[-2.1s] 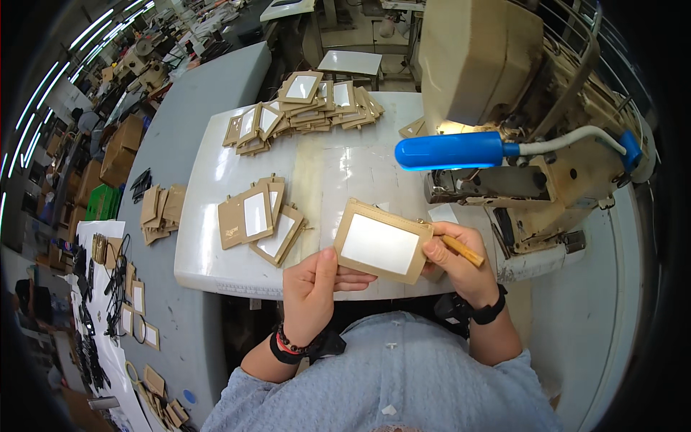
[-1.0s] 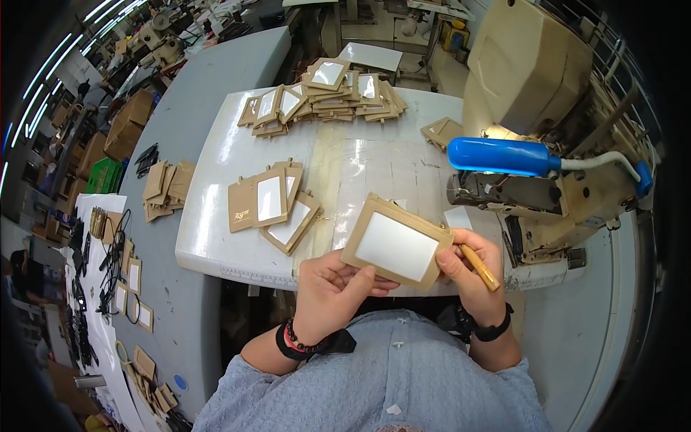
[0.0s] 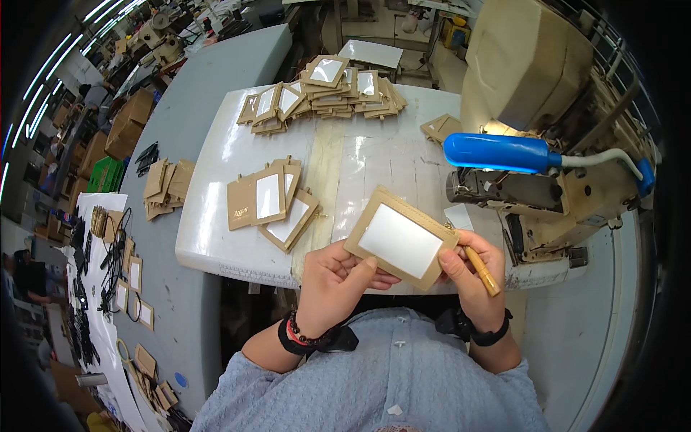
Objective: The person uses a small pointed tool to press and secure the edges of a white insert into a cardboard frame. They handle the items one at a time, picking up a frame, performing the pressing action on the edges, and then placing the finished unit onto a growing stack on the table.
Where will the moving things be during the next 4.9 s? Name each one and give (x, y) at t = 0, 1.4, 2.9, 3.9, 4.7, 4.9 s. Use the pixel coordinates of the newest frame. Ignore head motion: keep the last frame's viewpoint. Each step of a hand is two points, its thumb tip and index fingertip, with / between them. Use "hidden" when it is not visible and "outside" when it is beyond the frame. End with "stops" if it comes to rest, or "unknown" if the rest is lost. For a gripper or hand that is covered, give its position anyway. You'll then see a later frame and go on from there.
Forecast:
tan card holder with white insert: (399, 239) (399, 237) (414, 246) (415, 248) (409, 245) (414, 242)
wooden-handled awl: (479, 269) (477, 265) (483, 278) (486, 281) (471, 256) (473, 256)
left hand: (373, 259)/(385, 249) (374, 252)/(385, 247) (385, 271)/(398, 263) (387, 274)/(396, 264) (389, 277)/(391, 263) (374, 263)/(385, 264)
right hand: (445, 252)/(437, 238) (443, 250)/(433, 238) (454, 263)/(449, 243) (455, 265)/(449, 245) (444, 243)/(435, 221) (447, 238)/(444, 214)

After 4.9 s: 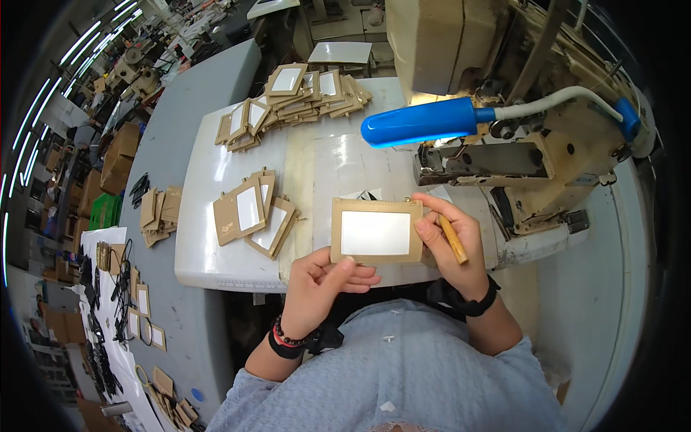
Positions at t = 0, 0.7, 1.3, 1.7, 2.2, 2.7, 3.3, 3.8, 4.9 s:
tan card holder with white insert: (376, 232) (384, 234) (361, 246) (205, 188) (253, 116) stops
wooden-handled awl: (451, 238) (469, 232) (447, 237) (502, 240) (519, 264) (500, 260) (474, 258) (468, 254) (468, 259)
tan card holder with white insert: (247, 207) (247, 207) (247, 207) (247, 207) (247, 207) (247, 207) (250, 208) (207, 206) (214, 231)
left hand: (348, 257)/(362, 257) (362, 254)/(382, 258) (345, 259)/(356, 256) (210, 207)/(222, 203) (265, 122)/(272, 125) (226, 201)/(225, 208) (272, 236)/(250, 202) (209, 230)/(200, 212) (268, 228)/(262, 200)
right hand: (419, 223)/(414, 199) (436, 216)/(434, 185) (414, 225)/(412, 196) (476, 231)/(470, 209) (501, 254)/(494, 232) (476, 253)/(471, 235) (449, 251)/(446, 235) (442, 246)/(439, 231) (441, 251)/(438, 235)

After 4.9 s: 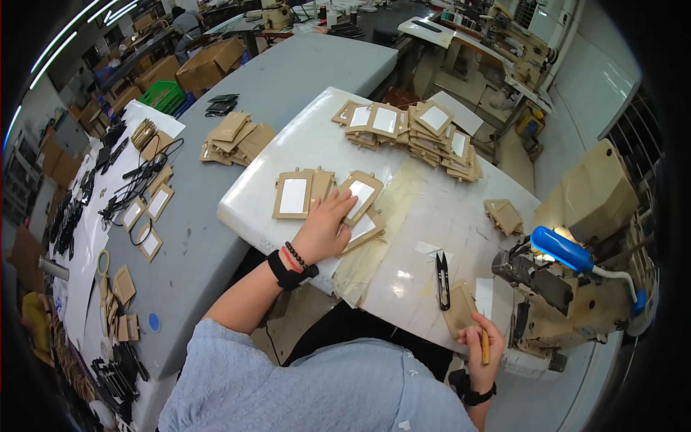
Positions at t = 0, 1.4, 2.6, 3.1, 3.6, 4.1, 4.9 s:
wooden-handled awl: (485, 345) (470, 332) (492, 350) (489, 358) (481, 347) (507, 353) hidden
tan card holder with white insert: (355, 199) (438, 318) (454, 329) (458, 333) (457, 326) (455, 331) (454, 332)
left hand: (343, 226)/(355, 199) (425, 315)/(436, 298) (437, 324)/(448, 307) (438, 328)/(449, 312) (431, 318)/(440, 301) (437, 326)/(447, 310) (437, 326)/(446, 310)
right hand: (471, 328)/(472, 315) (447, 312)/(459, 304) (484, 325)/(491, 335) (485, 345)/(491, 348) (476, 338)/(483, 338) (510, 333)/(511, 331) (483, 337)/(490, 315)

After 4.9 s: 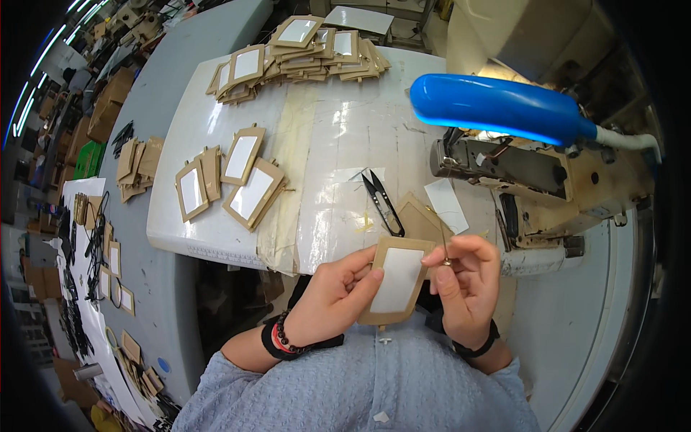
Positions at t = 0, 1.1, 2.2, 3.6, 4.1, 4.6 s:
tan card holder with white insert: (396, 281) (361, 231) (353, 238) stops
thin metal pointed tool: (445, 249) (441, 277) (395, 277) (398, 264) (396, 266) (392, 269)
left hand: (381, 273)/(392, 245) (372, 263)/(383, 241) (361, 268)/(379, 250) (363, 268)/(375, 247) (364, 271)/(378, 252) (364, 271)/(380, 256)
right hand: (447, 271)/(446, 238) (432, 272)/(427, 264) (422, 286)/(405, 268) (427, 272)/(407, 259) (423, 273)/(406, 258) (407, 272)/(400, 264)

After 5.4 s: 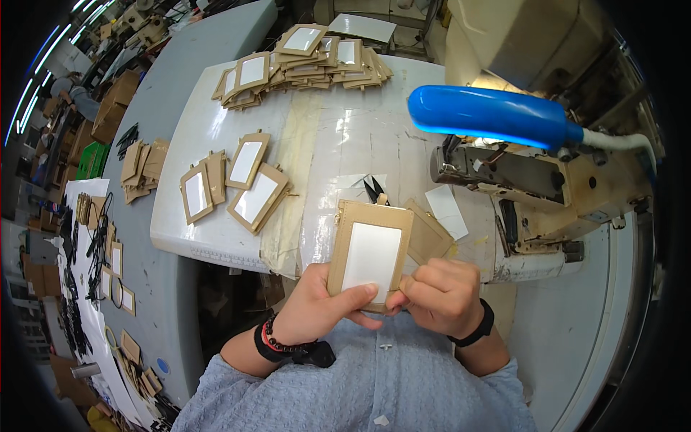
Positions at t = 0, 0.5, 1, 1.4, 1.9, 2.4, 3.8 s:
tan card holder with white insert: (370, 256) (359, 238) (350, 237) (351, 237) (358, 245) (363, 249) (354, 242)
thin metal pointed tool: (397, 289) (398, 267) (388, 265) (388, 265) (390, 276) (389, 285) (392, 274)
left hand: (372, 286)/(384, 272) (366, 263)/(377, 248) (360, 264)/(370, 248) (361, 265)/(370, 247) (365, 275)/(373, 255) (367, 280)/(374, 263) (362, 271)/(376, 255)
right hand: (391, 298)/(410, 291) (414, 271)/(407, 260) (404, 270)/(397, 257) (406, 270)/(398, 259) (383, 284)/(399, 278) (383, 297)/(411, 294) (403, 278)/(404, 275)

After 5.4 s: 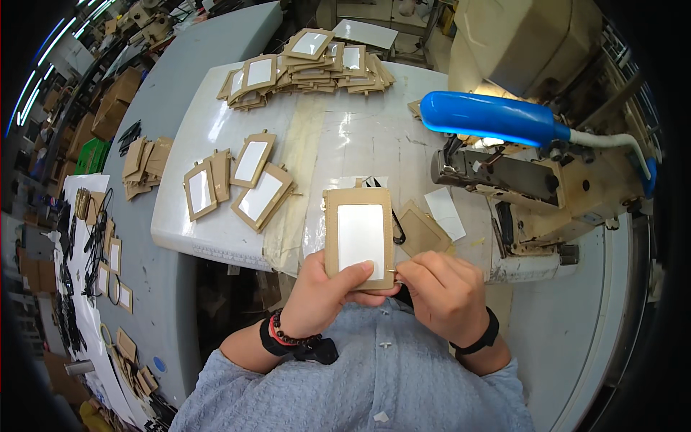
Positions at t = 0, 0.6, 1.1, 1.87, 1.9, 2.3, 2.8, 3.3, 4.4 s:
thin metal pointed tool: (396, 272) (394, 272) (392, 276) (396, 284) (396, 284) (398, 274) (398, 275) (394, 275) (394, 290)
right hand: (415, 280)/(407, 270) (412, 281)/(407, 273) (392, 281)/(401, 279) (390, 292)/(420, 293) (390, 292)/(420, 293) (403, 278)/(416, 278) (416, 282)/(413, 277) (403, 280)/(409, 278) (391, 295)/(415, 296)

